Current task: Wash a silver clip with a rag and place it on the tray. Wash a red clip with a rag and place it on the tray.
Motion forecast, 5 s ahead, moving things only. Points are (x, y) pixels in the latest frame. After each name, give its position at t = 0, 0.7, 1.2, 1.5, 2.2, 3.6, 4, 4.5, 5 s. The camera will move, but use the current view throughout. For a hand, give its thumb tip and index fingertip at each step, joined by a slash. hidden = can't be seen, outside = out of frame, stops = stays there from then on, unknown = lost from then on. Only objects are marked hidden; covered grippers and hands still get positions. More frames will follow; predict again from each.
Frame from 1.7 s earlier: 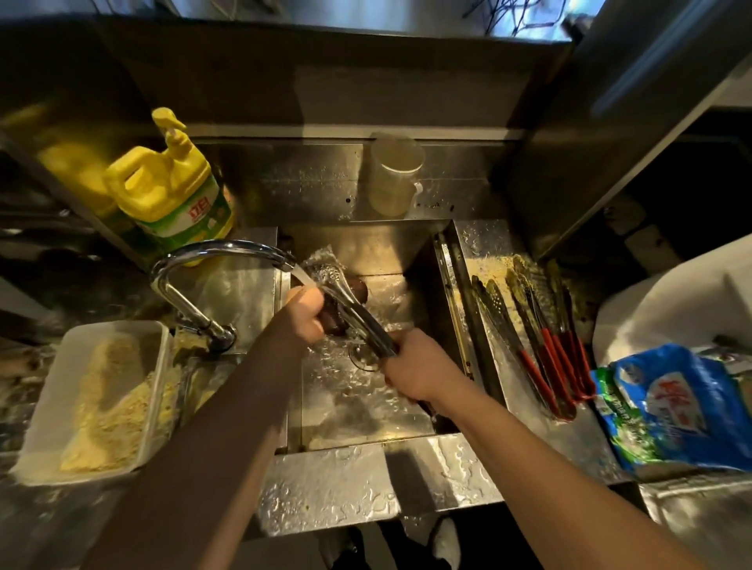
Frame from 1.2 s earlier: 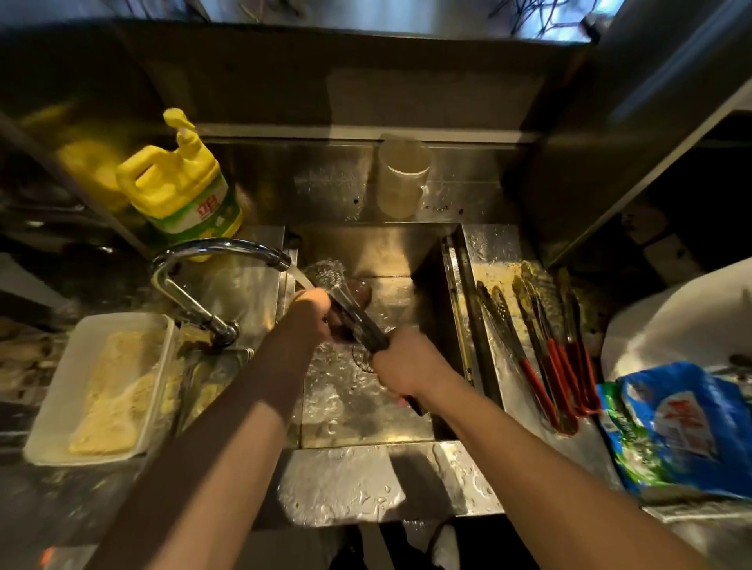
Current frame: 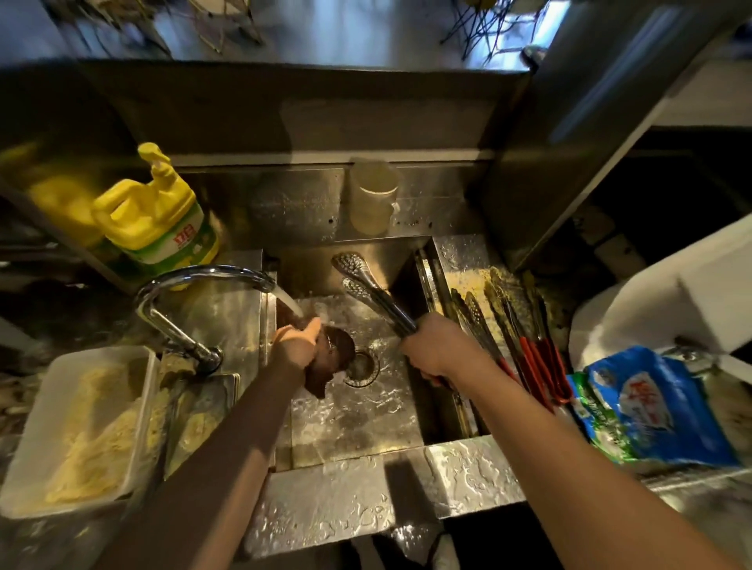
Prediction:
dark brown rag: (328, 354) (431, 335) (728, 417) outside outside outside (737, 458) (534, 404) (515, 399)
silver tongs: (385, 304) (489, 291) outside outside outside outside outside hidden hidden
left hand: (317, 317)/(304, 334) (457, 307)/(444, 301) outside/(744, 385) outside outside outside (751, 424)/outside (545, 380)/(533, 386) (523, 373)/(515, 377)
right hand: (403, 342)/(407, 348) (522, 362)/(503, 343) outside outside outside outside outside (574, 392)/(569, 383) (549, 387)/(548, 377)

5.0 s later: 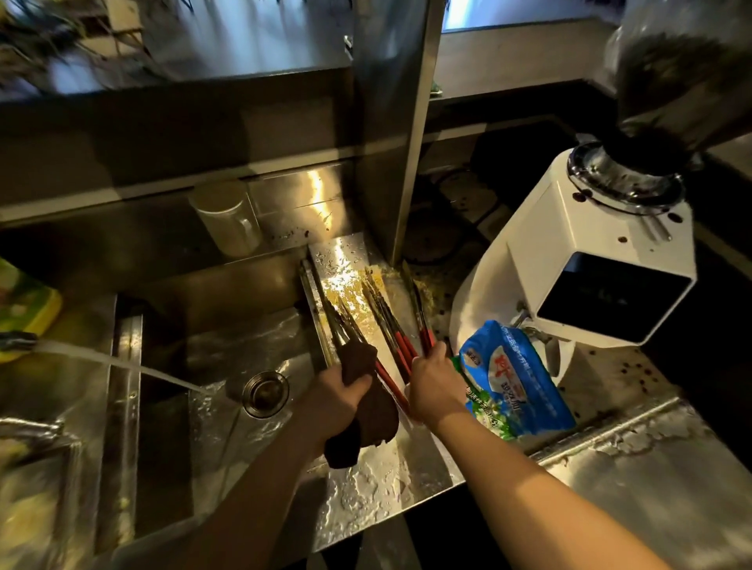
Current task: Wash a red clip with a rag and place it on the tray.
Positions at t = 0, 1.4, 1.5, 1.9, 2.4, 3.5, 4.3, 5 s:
dark brown rag: (365, 405) (277, 385) (235, 393) (134, 410) (109, 379) (179, 349) (157, 369) (156, 353)
red-handled tongs: (378, 365) (298, 327) (243, 343) (89, 391) (48, 421) (74, 395) (148, 361) (111, 406)
left hand: (369, 376)/(367, 381) (275, 348)/(283, 351) (239, 353)/(246, 359) (104, 383)/(124, 384) (85, 342)/(122, 344) (145, 341)/(166, 334) (119, 349)/(157, 346) (141, 345)/(161, 342)
right hand: (419, 381)/(421, 370) (331, 369)/(345, 372) (283, 374)/(302, 376) (155, 412)/(164, 416) (133, 448)/(132, 440) (152, 429)/(152, 430) (193, 382)/(229, 366) (177, 437)/(171, 420)

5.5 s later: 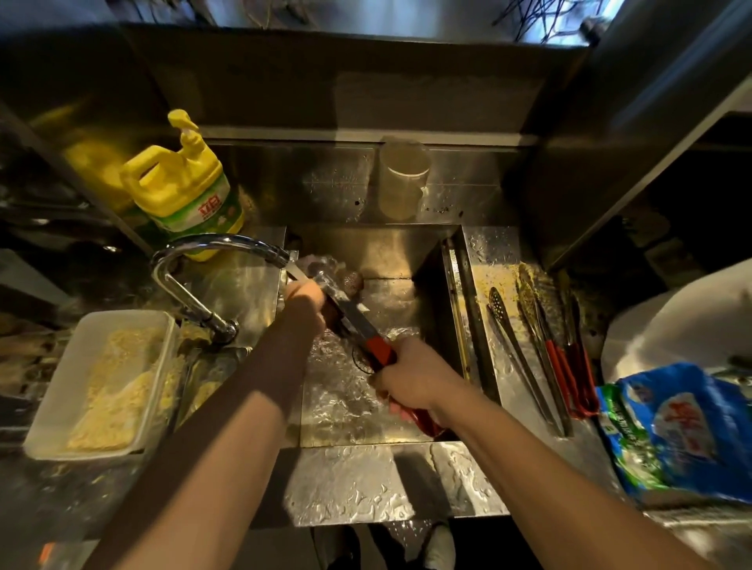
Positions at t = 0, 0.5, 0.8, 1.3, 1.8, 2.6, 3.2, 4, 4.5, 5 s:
dark brown rag: (333, 289) (351, 291) (372, 298) (363, 296) (327, 335) (476, 349) outside outside outside outside
red-handled tongs: (369, 338) (373, 326) (374, 318) (361, 316) (418, 312) (573, 328) outside outside outside outside
left hand: (325, 289)/(328, 283) (327, 286)/(338, 284) (340, 294)/(355, 298) (331, 284)/(349, 283) (327, 300)/(318, 309) (508, 334)/(496, 329) outside outside outside outside
right hand: (376, 382)/(378, 369) (378, 364)/(378, 353) (382, 359)/(380, 357) (371, 354)/(371, 349) (440, 354)/(442, 344) (610, 385)/(607, 326) outside outside outside outside

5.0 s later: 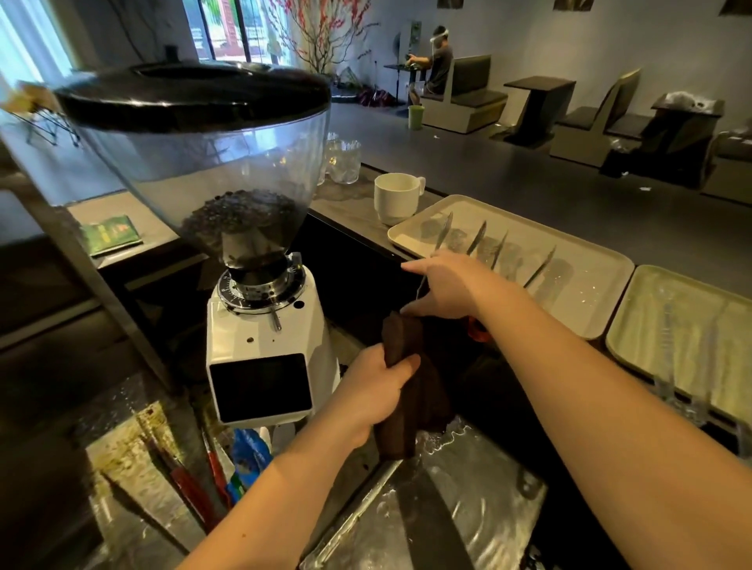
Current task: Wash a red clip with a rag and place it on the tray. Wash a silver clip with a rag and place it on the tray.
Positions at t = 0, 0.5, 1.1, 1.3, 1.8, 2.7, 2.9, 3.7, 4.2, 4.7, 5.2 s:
dark brown rag: (408, 388) (395, 388) (310, 483) (231, 534) outside outside outside outside outside outside outside
silver tongs: (143, 514) (143, 514) (143, 514) (143, 514) (143, 514) (147, 491) (135, 489) outside outside outside outside
left hand: (417, 351)/(425, 348) (400, 354)/(406, 360) (324, 444)/(328, 441) (243, 494)/(247, 498) outside outside outside outside outside outside outside
right hand: (401, 309)/(401, 260) (393, 295)/(396, 259) (303, 380)/(301, 380) (232, 436)/(229, 445) (182, 536)/(192, 515) (155, 541)/(180, 516) (132, 530)/(158, 501) outside outside outside outside

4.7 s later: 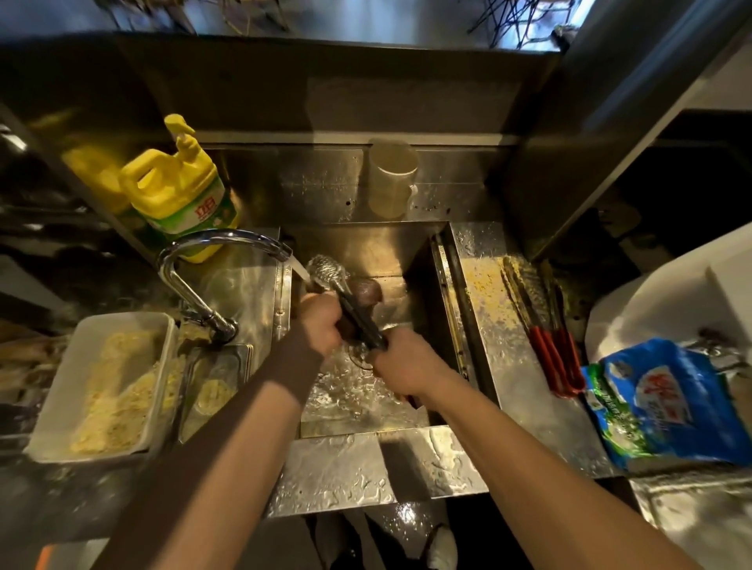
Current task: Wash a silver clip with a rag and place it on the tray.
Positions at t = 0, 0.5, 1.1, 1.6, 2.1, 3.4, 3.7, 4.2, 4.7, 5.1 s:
dark brown rag: (357, 304) (373, 306) (344, 309) (342, 308) (365, 316) (370, 306) (325, 320) (359, 313) (505, 305) outside
silver tongs: (358, 314) (363, 311) (373, 326) (387, 307) (365, 313) (373, 311) (420, 309) (426, 274) (584, 270) outside
left hand: (347, 301)/(347, 298) (343, 297)/(348, 288) (329, 291)/(332, 290) (309, 274)/(349, 277) (348, 303)/(352, 310) (336, 303)/(342, 300) (315, 292)/(308, 304) (366, 286)/(354, 285) (531, 274)/(520, 263) outside
right hand: (370, 358)/(367, 364) (374, 353)/(371, 357) (382, 366)/(394, 375) (392, 348)/(416, 328) (379, 358)/(374, 357) (376, 349)/(385, 351) (434, 351)/(439, 358) (445, 322)/(445, 311) (601, 344)/(593, 308) outside

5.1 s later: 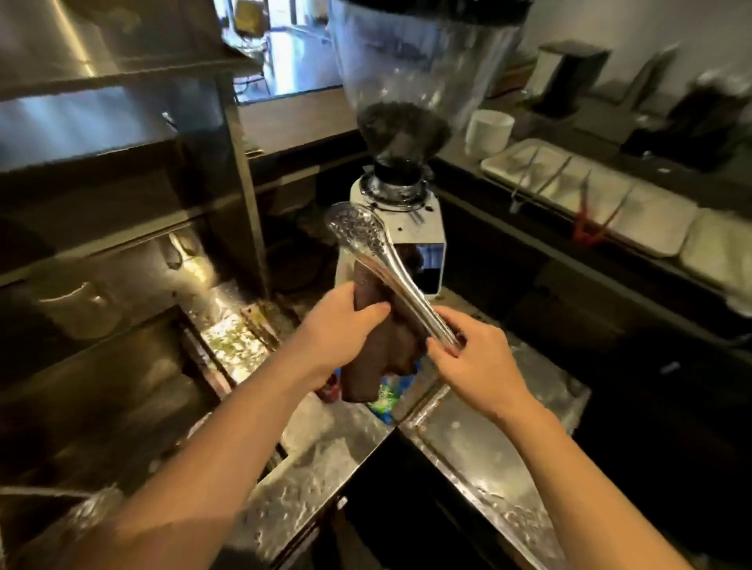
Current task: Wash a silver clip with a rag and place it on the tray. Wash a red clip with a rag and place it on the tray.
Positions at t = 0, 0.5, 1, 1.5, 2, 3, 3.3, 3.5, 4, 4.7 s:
dark brown rag: (378, 338) (537, 296) (551, 304) (564, 298) (549, 305) (290, 405) (273, 410) (277, 412) (273, 403) (94, 480)
silver tongs: (396, 277) (579, 241) (674, 240) (655, 231) (685, 213) hidden hidden hidden hidden hidden
red-handled tongs: (297, 355) (297, 355) (297, 355) (297, 355) (297, 355) (297, 355) (297, 355) (297, 355) (306, 333) (137, 409)
left hand: (383, 308)/(388, 311) (544, 272)/(546, 273) (559, 279)/(555, 278) (572, 274)/(572, 271) (555, 279)/(557, 276) (284, 389)/(286, 384) (269, 393)/(271, 383) (268, 394)/(271, 389) (264, 383)/(267, 376) (65, 462)/(85, 452)
right hand: (431, 342)/(420, 310) (583, 298)/(574, 281) (643, 248)/(656, 257) (623, 240)/(665, 237) (626, 210)/(621, 227) (333, 357)/(332, 361) (316, 374)/(317, 371) (324, 374)/(324, 372) (308, 343)/(325, 343) (159, 456)/(140, 441)

